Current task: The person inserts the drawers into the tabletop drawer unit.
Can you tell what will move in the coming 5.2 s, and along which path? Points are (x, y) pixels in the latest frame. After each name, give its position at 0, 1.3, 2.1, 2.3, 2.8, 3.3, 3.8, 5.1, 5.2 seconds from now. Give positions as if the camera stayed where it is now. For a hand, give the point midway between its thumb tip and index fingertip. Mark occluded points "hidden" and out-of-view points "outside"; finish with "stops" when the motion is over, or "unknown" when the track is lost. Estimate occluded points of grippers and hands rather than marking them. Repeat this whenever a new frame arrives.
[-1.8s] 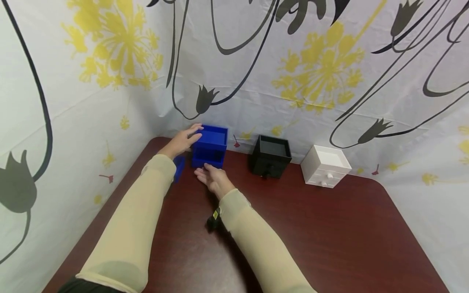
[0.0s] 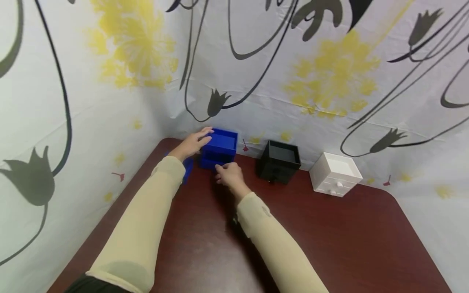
small blue drawer: (188, 168) (188, 168) (188, 168) (188, 168) (183, 171) (183, 173) (191, 175) (221, 171) (221, 171)
left hand: (217, 133) (217, 134) (162, 154) (161, 168) (174, 176) (177, 178) (184, 176) (219, 174) (219, 174)
right hand: (221, 166) (233, 137) stops

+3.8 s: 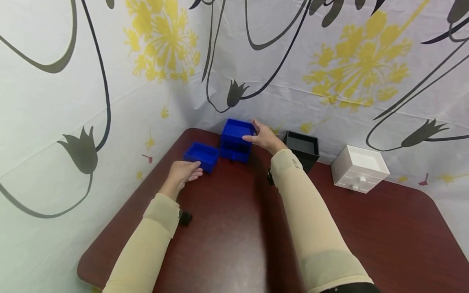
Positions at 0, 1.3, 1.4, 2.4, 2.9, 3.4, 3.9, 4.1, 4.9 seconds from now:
small blue drawer: (202, 156) (230, 155) (230, 154) (232, 152) (231, 151) stops
left hand: (203, 164) (235, 163) (235, 162) (237, 161) (237, 160) stops

